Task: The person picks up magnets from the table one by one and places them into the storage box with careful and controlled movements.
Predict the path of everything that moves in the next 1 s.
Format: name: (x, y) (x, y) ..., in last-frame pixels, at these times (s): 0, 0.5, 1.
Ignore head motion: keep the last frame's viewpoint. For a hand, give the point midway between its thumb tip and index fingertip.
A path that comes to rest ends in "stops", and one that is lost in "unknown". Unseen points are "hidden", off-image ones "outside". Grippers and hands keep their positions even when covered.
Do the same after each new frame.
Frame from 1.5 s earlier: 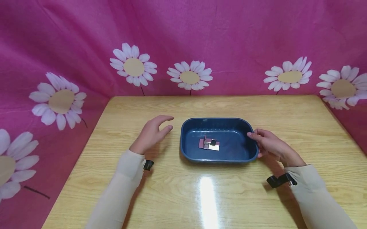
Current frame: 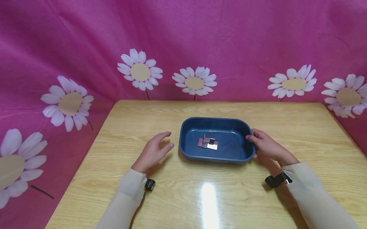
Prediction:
blue plastic storage box: (217, 140) (216, 132) (214, 123)
right hand: (245, 137) (243, 130) (242, 121)

